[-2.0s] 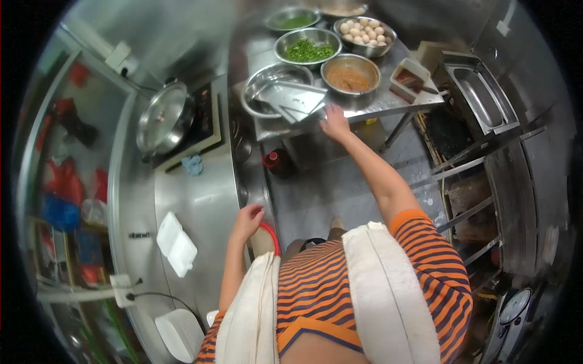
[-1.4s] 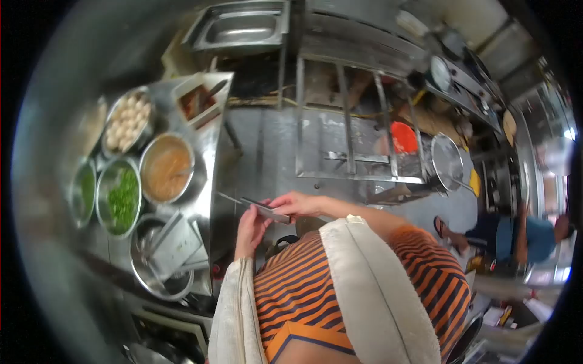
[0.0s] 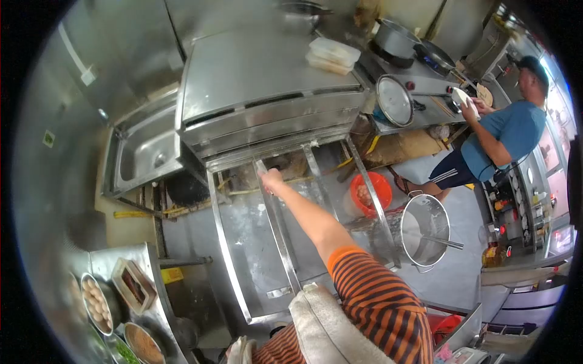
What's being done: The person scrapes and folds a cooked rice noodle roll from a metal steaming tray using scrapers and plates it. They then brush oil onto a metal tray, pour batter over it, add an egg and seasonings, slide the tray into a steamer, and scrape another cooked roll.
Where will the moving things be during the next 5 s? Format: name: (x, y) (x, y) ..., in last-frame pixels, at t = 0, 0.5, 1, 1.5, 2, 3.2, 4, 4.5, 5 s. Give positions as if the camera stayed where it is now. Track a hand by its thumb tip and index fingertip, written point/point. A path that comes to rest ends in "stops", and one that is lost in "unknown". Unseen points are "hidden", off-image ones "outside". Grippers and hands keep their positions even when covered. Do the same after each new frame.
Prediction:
metal tray hook with flat handle: (261, 170) (285, 161) (308, 230) (331, 299) (303, 330) outside hidden hidden hidden
wide steel scraper: outside outside outside outside outside (272, 322) (298, 304) (291, 304) (280, 280)
wide steel scraper: outside outside outside outside outside (313, 323) (356, 282) (351, 284) (354, 260)
large metal steaming tray: hidden (277, 147) (287, 163) (293, 207) (301, 225) stops
egg rice noodle roll: hidden hidden (280, 158) (289, 229) (309, 253) stops
left hand: (244, 334)/(243, 334) (239, 341)/(239, 340) (241, 342)/(238, 338) outside outside (284, 340)/(280, 329) (284, 314)/(279, 311) (279, 313)/(275, 310) (264, 290)/(263, 290)
right hand: (259, 170)/(265, 182) (285, 171)/(294, 172) (315, 240)/(323, 238) (338, 310)/(346, 307) (321, 336)/(329, 332) (310, 324)/(309, 316) (364, 283)/(363, 277) (366, 283)/(364, 277) (365, 257)/(367, 253)

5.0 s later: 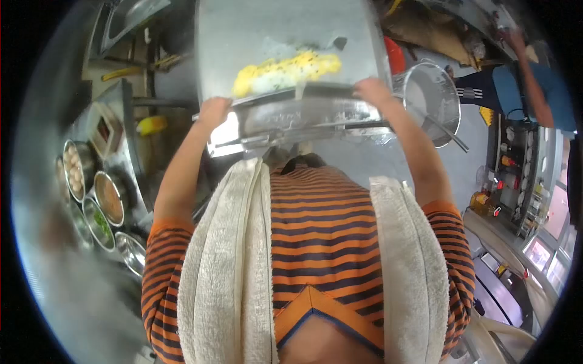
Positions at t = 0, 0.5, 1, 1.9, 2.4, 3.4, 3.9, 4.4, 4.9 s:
wide steel scraper: (251, 102) (247, 111) (247, 65) (245, 63) outside outside outside (203, 52) (210, 16)
wide steel scraper: (342, 93) (334, 96) (329, 55) (333, 48) outside (375, 4) outside outside outside
egg rice noodle roll: (287, 72) (287, 72) (279, 47) (282, 28) outside outside outside outside outside
left hand: (228, 108)/(227, 108) (224, 118)/(225, 114) (221, 73)/(222, 71) (224, 77)/(225, 64) outside outside outside (205, 61)/(194, 56) (205, 20)/(200, 17)
right hand: (356, 96)/(359, 93) (355, 97)/(358, 96) (355, 57)/(351, 56) (351, 58)/(345, 49) outside (374, 12)/(381, 12) outside outside (227, 2)/outside

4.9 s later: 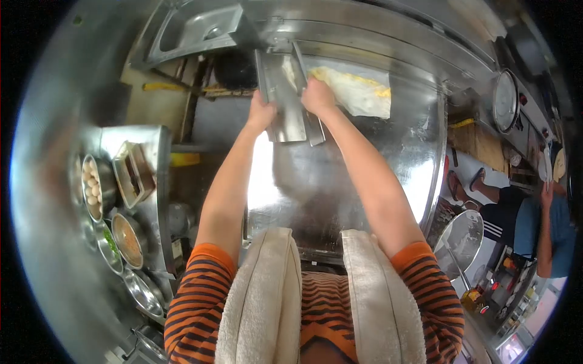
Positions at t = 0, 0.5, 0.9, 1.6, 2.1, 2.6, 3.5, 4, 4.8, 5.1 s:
wide steel scraper: (281, 96) (343, 119) (337, 167) (324, 237) (277, 206) (305, 98) (273, 188) stops
wide steel scraper: (306, 93) (409, 134) (373, 90) (362, 82) (370, 76) (351, 188) (382, 130) (354, 131) (346, 131) (438, 154)
egg rice noodle roll: (348, 91) (359, 103) (359, 103) (359, 103) (355, 106) (350, 136) stops
left hand: (275, 103)/(269, 93) (326, 153)/(325, 139) (302, 258)/(307, 255) (298, 249)/(301, 244) (258, 231)/(254, 230) (278, 120)/(279, 115) (266, 202)/(261, 200) stops
right hand: (306, 90)/(310, 87) (414, 134)/(420, 135) (381, 93)/(380, 85) (370, 83)/(366, 80) (365, 78)/(367, 74) (364, 186)/(360, 186) (387, 136)/(392, 133) (359, 130)/(364, 127) (352, 134)/(357, 131) (436, 152)/(439, 152)

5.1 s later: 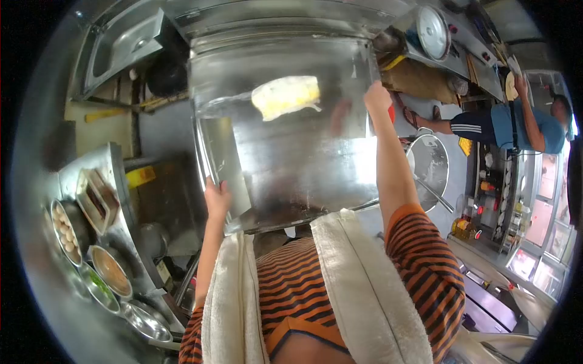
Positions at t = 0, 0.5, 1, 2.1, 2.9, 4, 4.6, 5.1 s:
wide steel scraper: (224, 168) (228, 123) (271, 73) (376, 324) (389, 329) (195, 299) (163, 338) (157, 333)
wide steel scraper: (373, 89) (329, 92) (301, 128) (353, 341) (357, 344) (207, 287) (161, 332) (157, 326)
egg rice noodle roll: (286, 96) (286, 96) (286, 98) (365, 332) (374, 335) hidden hidden hidden
oil brush with dark handle: hidden hidden hidden hidden hidden hidden (91, 230) (75, 214)
left hand: (223, 182)/(215, 178) (225, 137)/(218, 129) (256, 82)/(255, 74) (373, 327)/(374, 324) (391, 330)/(393, 328) (205, 321)/(196, 305) (168, 344)/(164, 339) (154, 338)/(156, 338)
right hand: (370, 88)/(374, 87) (327, 92)/(333, 93) (306, 127)/(304, 132) (355, 343)/(353, 341) (357, 347)/(353, 346) (208, 287)/(223, 286) (112, 247)/(114, 224) (69, 210)/(74, 199)

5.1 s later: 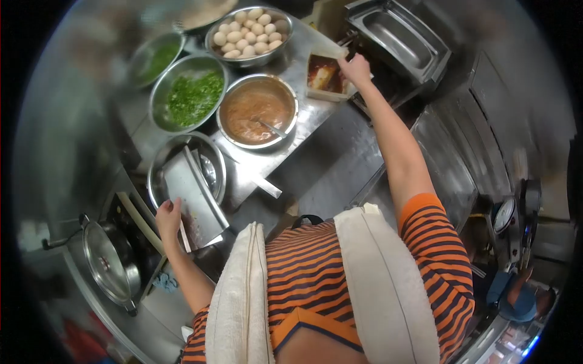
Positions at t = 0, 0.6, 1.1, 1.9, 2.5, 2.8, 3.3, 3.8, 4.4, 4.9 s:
oil brush with dark handle: (346, 64) (423, 215) (433, 210) (444, 146) (419, 150) (461, 229) (421, 209) (401, 227) (438, 172) (420, 142)
left hand: (178, 199)/(171, 202) (295, 119)/(293, 121) (378, 185)/(376, 182) (311, 223)/(310, 225) (308, 208)/(307, 209) (315, 198)/(314, 199) (298, 206)/(295, 203) (290, 208)/(287, 209) (302, 234)/(297, 233) (303, 241)/(301, 243)
right hand: (346, 56)/(350, 60) (431, 219)/(428, 222) (434, 204)/(432, 202) (447, 142)/(443, 144) (417, 147)/(414, 150) (459, 223)/(458, 228) (420, 208)/(418, 209) (397, 233)/(395, 230) (428, 178)/(428, 175) (414, 142)/(414, 147)

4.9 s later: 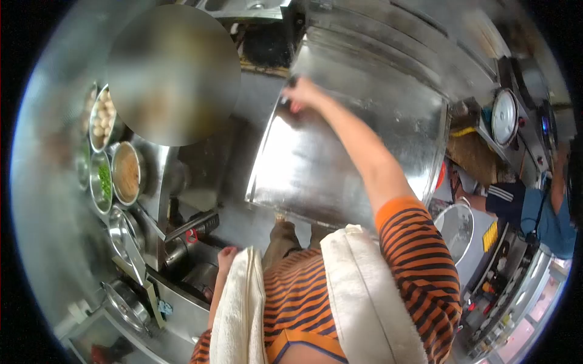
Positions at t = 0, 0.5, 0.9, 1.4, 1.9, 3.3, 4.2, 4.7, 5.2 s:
oil brush with dark handle: (289, 90) (422, 110) (277, 201) (138, 114) (140, 128) hidden hidden hidden hidden
long metal ladle: (445, 260) (445, 260) (445, 260) hidden hidden (443, 257) (446, 269) (408, 264) (442, 270)
left hand: (235, 249)/(236, 250) (238, 252)/(238, 252) (227, 225)/(228, 226) (215, 256)/(217, 256) (213, 256)/(214, 257) (268, 218)/(262, 221) (252, 206)/(248, 209) (227, 186)/(228, 187) (249, 170)/(247, 167)
right hand: (284, 94)/(293, 99) (419, 106)/(426, 107) (278, 221)/(280, 216) (136, 105)/(146, 106) (136, 139)/(153, 127) (444, 261)/(445, 260) (438, 293)/(442, 290) (404, 292)/(413, 285) (432, 293)/(438, 290)

